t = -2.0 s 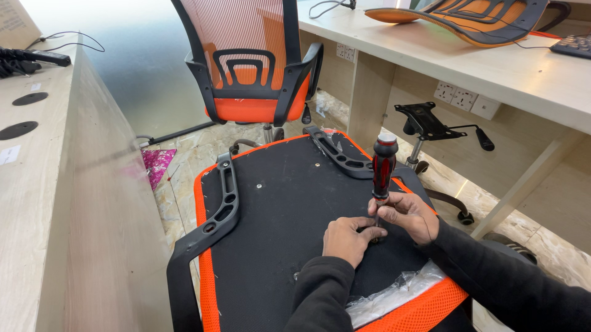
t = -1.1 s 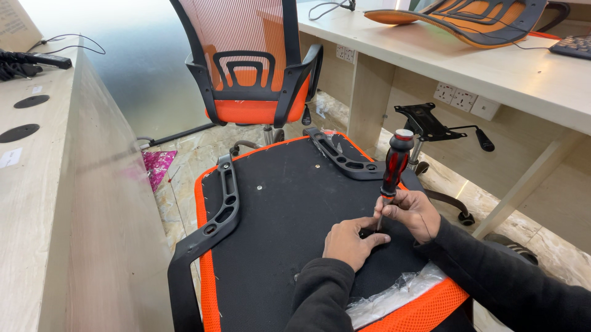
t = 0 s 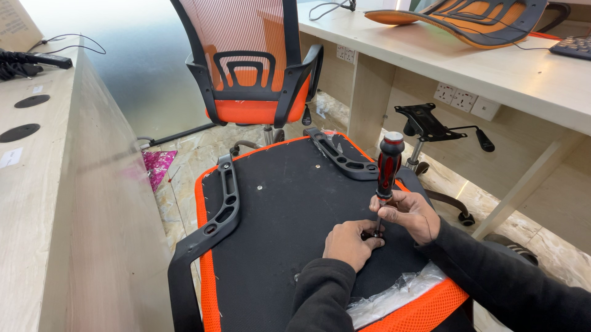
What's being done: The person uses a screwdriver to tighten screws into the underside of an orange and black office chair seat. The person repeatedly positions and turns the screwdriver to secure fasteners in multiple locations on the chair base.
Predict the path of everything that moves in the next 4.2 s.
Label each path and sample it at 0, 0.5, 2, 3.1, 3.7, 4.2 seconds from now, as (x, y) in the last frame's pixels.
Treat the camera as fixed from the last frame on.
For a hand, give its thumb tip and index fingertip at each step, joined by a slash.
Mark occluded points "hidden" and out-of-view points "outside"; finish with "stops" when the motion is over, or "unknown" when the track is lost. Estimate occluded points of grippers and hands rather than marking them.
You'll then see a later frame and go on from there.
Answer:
left hand: (383, 243)/(381, 233) (383, 243)/(381, 232) (386, 234)/(378, 227) (383, 227)/(384, 222) stops

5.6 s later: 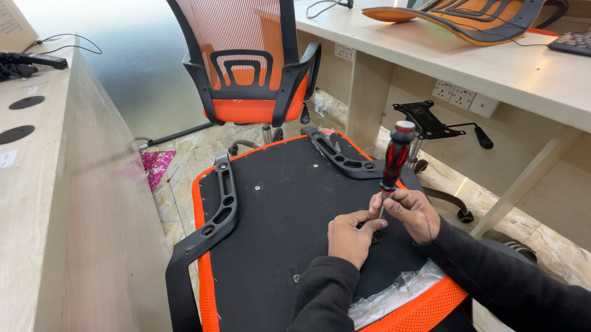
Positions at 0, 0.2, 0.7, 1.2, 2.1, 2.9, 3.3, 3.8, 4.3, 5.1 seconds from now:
red and black screwdriver: (391, 176) (387, 184) (396, 172) (383, 170) (351, 226) (347, 223) stops
left hand: (381, 222)/(379, 214) (388, 225)/(379, 213) (381, 238)/(380, 230) (385, 238)/(375, 230) (360, 233)/(344, 220) (354, 228)/(338, 223) stops
right hand: (388, 204)/(379, 210) (379, 212)/(375, 208) (390, 196)/(382, 201) (388, 193)/(380, 197) (375, 223)/(362, 217) (378, 240)/(355, 224) (370, 241)/(359, 219) (376, 242)/(356, 222) (369, 242)/(375, 232) (371, 239)/(377, 229)

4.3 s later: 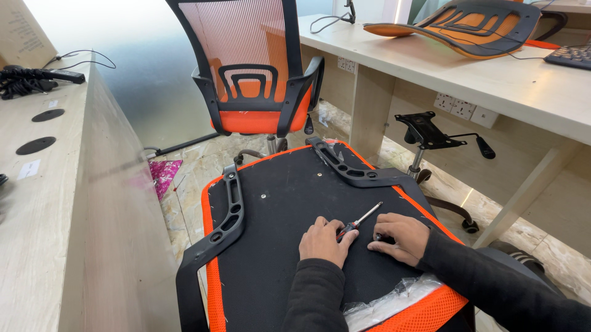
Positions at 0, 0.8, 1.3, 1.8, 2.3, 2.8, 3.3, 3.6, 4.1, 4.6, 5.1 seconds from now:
black screw: (378, 237) (375, 239) (371, 244) (363, 254) (357, 260) hidden hidden hidden hidden hidden hidden
black screw: hidden hidden hidden hidden hidden (364, 240) (374, 238) (380, 237) (379, 237) stops
left hand: (356, 233)/(340, 228) (356, 233)/(340, 229) (356, 233)/(341, 229) (338, 220)/(337, 209) (359, 232)/(361, 224) (360, 244)/(355, 204) (377, 263)/(365, 229) (362, 243)/(367, 238) (352, 235)/(356, 222) (359, 242)/(356, 227) (360, 244)/(358, 228)
right hand: (371, 249)/(376, 239) (372, 246)/(379, 237) (376, 238)/(370, 236) (372, 254)/(366, 249) (368, 259)/(364, 249) (367, 248)/(366, 238) (379, 219)/(377, 217) (384, 239)/(385, 233) (391, 225)/(380, 226) (381, 244)/(374, 235) (375, 249)/(369, 237)

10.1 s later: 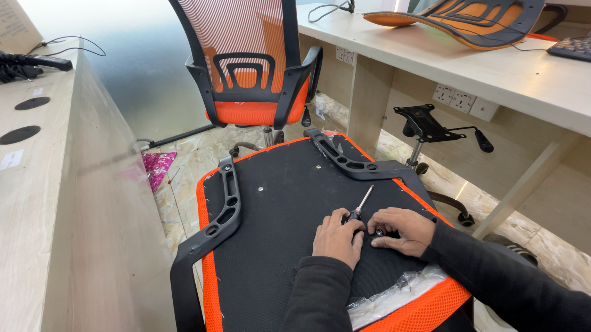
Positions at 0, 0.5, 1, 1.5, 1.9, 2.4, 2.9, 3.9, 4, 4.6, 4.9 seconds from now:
red and black screwdriver: (355, 215) (355, 214) (355, 214) (354, 215) (354, 215) (354, 213) (355, 214) (350, 205) (351, 206) (373, 190) (391, 171)
left hand: (360, 235)/(361, 226) (360, 235)/(361, 228) (360, 235)/(360, 226) (360, 235)/(360, 226) (361, 232)/(360, 226) (360, 230)/(360, 224) (357, 228)/(350, 206) (352, 217)/(339, 205) (354, 218)/(342, 205) (353, 211)/(319, 197) (341, 251)/(337, 237)
right hand: (374, 246)/(374, 233) (377, 242)/(376, 236) (372, 247)/(374, 233) (373, 249)/(376, 233) (375, 249)/(375, 232) (374, 244)/(374, 236) (377, 249)/(368, 230) (375, 251)/(370, 224) (374, 222)/(373, 198) (384, 204)/(376, 197) (395, 189)/(386, 184)

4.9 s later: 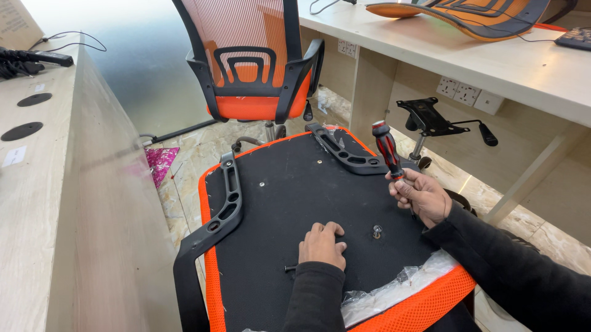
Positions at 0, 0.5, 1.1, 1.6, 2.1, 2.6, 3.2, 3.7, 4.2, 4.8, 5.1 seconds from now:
red and black screwdriver: (393, 165) (391, 167) (396, 164) (404, 166) (393, 174) (390, 175) (383, 179) (385, 179) (377, 181) (385, 178) (384, 180)
left hand: (343, 245)/(339, 232) (347, 249)/(326, 221) (296, 262)/(299, 248) (335, 239)/(334, 238) (356, 212)/(360, 214) (374, 222)/(372, 216) (382, 223)/(379, 216) stops
right hand: (398, 184)/(389, 178) (397, 184)/(386, 179) (402, 181)/(389, 175) (398, 185)/(392, 187) (388, 193)/(382, 191) (385, 194)/(380, 190) (381, 201)/(372, 199) (381, 204)/(373, 202) (380, 205)/(373, 205) (380, 205)/(375, 204) (379, 207)/(376, 202)

